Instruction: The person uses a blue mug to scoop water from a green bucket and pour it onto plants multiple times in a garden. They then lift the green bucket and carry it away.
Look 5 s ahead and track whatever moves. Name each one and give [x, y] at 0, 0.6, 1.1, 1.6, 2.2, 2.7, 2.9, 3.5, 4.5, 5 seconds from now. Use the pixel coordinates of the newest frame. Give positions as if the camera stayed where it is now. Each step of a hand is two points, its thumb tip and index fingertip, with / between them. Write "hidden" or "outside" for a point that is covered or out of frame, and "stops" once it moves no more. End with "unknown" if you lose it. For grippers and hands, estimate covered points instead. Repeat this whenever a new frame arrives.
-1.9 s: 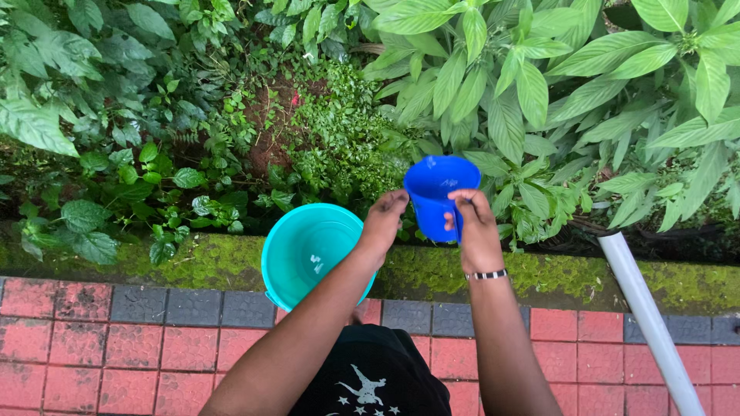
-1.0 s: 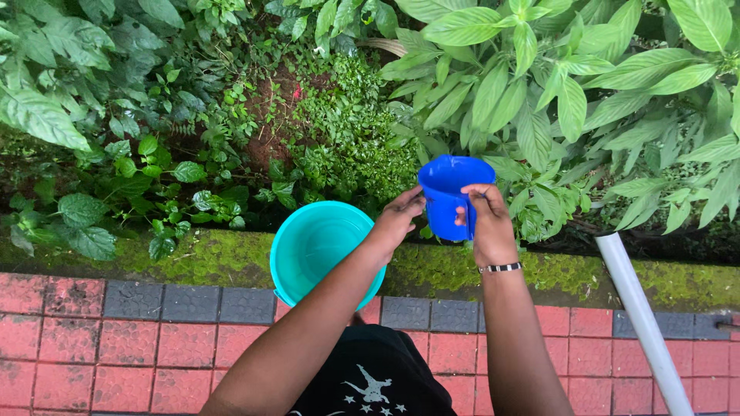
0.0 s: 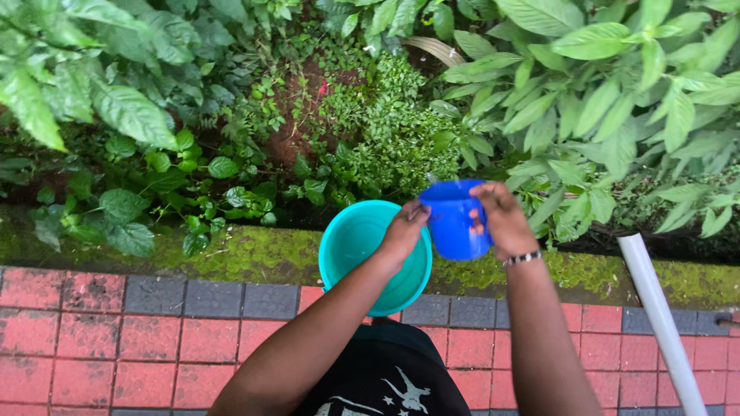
blue plastic mug: [457, 218] [473, 122] [489, 137] [521, 185] [506, 238] [511, 205] [503, 210] [489, 238] [473, 249] [485, 251]
left hand: [428, 206]/[429, 200] [449, 155]/[438, 129] [457, 157]/[453, 137] [471, 178]/[473, 163] [478, 246]/[475, 231] [493, 234]/[487, 218] [484, 236]/[479, 222] [464, 235]/[462, 224] [453, 248]/[433, 219] [458, 235]/[450, 220]
right hand: [478, 192]/[475, 193] [504, 93]/[498, 96] [524, 106]/[518, 110] [563, 154]/[554, 156] [532, 214]/[524, 216] [545, 189]/[535, 189] [535, 200]/[525, 200] [514, 220]/[506, 220] [498, 238]/[488, 236] [511, 227]/[502, 229]

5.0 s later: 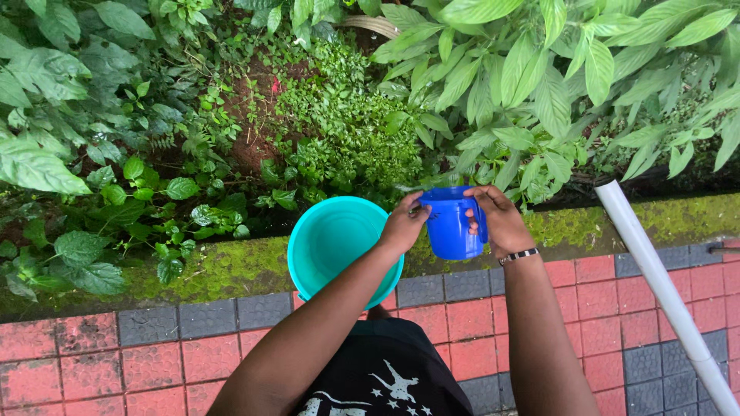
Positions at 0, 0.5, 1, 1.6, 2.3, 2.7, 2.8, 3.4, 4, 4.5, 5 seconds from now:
blue plastic mug: [453, 222] [460, 185] [454, 196] [443, 156] [358, 231] [346, 251] [344, 246] [352, 239] [367, 266] [468, 229] [587, 228]
left hand: [429, 207]/[420, 192] [435, 161]/[425, 148] [426, 177]/[416, 169] [420, 162]/[408, 141] [343, 249]/[339, 247] [344, 270]/[339, 274] [342, 271]/[344, 273] [339, 268]/[335, 276] [345, 246]/[336, 249] [438, 198]/[447, 197] [515, 194]/[517, 195]
right hand: [477, 193]/[468, 196] [491, 144]/[482, 147] [476, 154]/[467, 156] [466, 150]/[459, 145] [376, 238]/[386, 225] [353, 253]/[361, 240] [344, 254]/[351, 240] [350, 265]/[347, 253] [385, 277]/[395, 273] [499, 234]/[502, 234] [621, 228]/[630, 210]

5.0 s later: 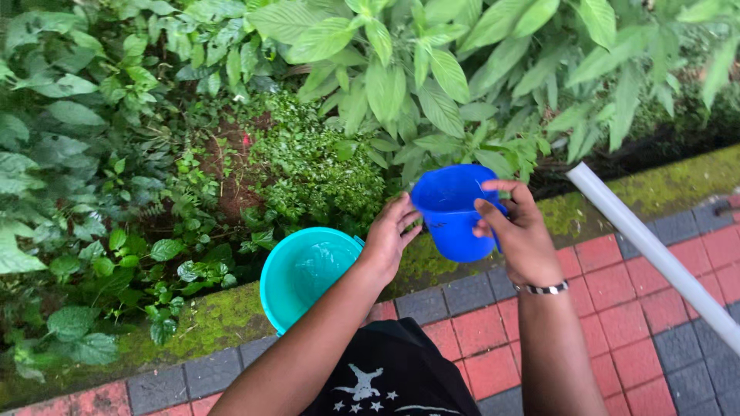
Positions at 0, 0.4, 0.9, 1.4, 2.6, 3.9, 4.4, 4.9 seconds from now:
blue plastic mug: [457, 210] [457, 145] [461, 3] hidden [432, 16] [449, 60] [444, 26] [435, 25]
left hand: [402, 195]/[415, 196] [381, 184]/[398, 159] [327, 1]/outside outside [279, 1]/outside [330, 63]/[364, 51] [315, 34]/[353, 25] [311, 34]/[347, 26]
right hand: [480, 204]/[486, 187] [501, 137]/[494, 120] outside unknown

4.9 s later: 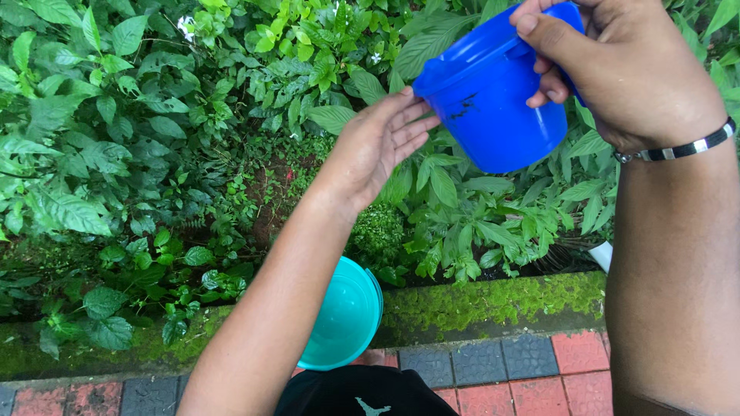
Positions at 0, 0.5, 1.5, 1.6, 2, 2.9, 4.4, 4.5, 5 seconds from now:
blue plastic mug: [495, 95] [519, 105] [447, 250] [440, 259] [441, 244] [410, 233] [317, 220] [313, 219] [386, 217]
left hand: [403, 90]/[423, 88] [429, 100]/[447, 101] [408, 243]/[423, 236] [406, 247]/[419, 241] [409, 244]/[419, 236] [386, 233]/[396, 231] [304, 235]/[316, 229] [301, 234]/[314, 228] [372, 223]/[384, 219]
right hand: [523, 21]/[524, 26] [548, 37]/[547, 39] [474, 261]/[482, 247] [463, 260]/[465, 250] [461, 246]/[463, 235] [420, 229]/[423, 220] [325, 218]/[325, 210] [320, 217]/[320, 208] [395, 213]/[397, 205]

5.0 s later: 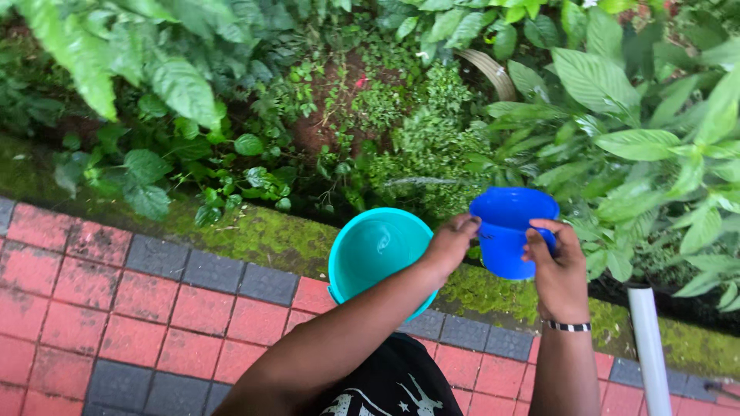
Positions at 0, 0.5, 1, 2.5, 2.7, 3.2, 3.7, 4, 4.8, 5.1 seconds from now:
blue plastic mug: [512, 230] [489, 221] [445, 191] [499, 218] [534, 250] [538, 270] [486, 187] [494, 188] [420, 258] [387, 269]
left hand: [476, 220]/[483, 216] [456, 214]/[461, 211] [413, 199]/[412, 185] [462, 223]/[462, 209] [497, 249]/[499, 235] [501, 265]/[498, 252] [453, 232]/[448, 216] [452, 226]/[445, 212] [388, 262]/[391, 264] [374, 291]/[374, 291]
right hand: [529, 233]/[533, 223] [502, 221]/[506, 213] [462, 184]/[463, 177] [511, 206]/[513, 203] [550, 237]/[551, 235] [550, 260]/[552, 257] [513, 155]/[510, 156] [515, 157]/[515, 158] [430, 255]/[447, 245] [398, 277]/[410, 267]

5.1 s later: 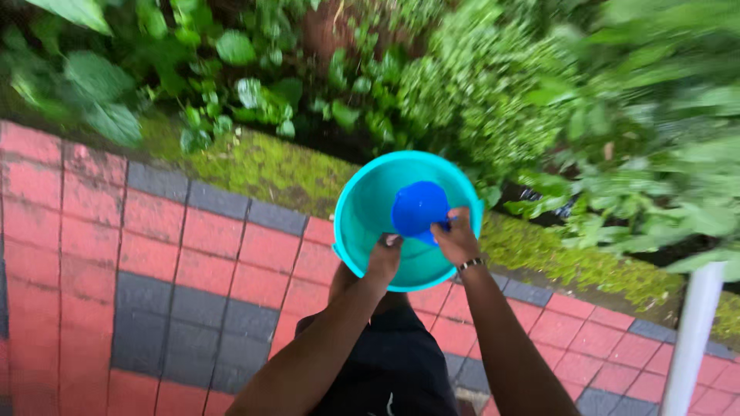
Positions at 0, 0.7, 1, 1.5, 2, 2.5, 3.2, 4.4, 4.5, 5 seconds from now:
blue plastic mug: [420, 211] [413, 185] [410, 192] [370, 207] [472, 240] [559, 330] [582, 313] [594, 289] [582, 290] [613, 269]
green plastic bucket: [407, 221] [404, 191] [401, 194] [404, 202] [409, 219] stops
left hand: [401, 234]/[401, 232] [402, 240]/[397, 235] [400, 244]/[396, 239] [404, 248]/[400, 244] [413, 246]/[412, 242] [525, 265]/[533, 258] [543, 264]/[552, 255] [553, 244]/[557, 235] [544, 248]/[545, 241] [553, 231]/[557, 219]
right hand: [433, 224]/[450, 213] [397, 196]/[404, 186] [391, 206]/[394, 193] [388, 216]/[395, 209] [485, 267]/[498, 272] [583, 354]/[591, 355] [616, 339]/[624, 341] [633, 312]/[638, 310] [617, 313]/[620, 308] [645, 295]/[656, 297]

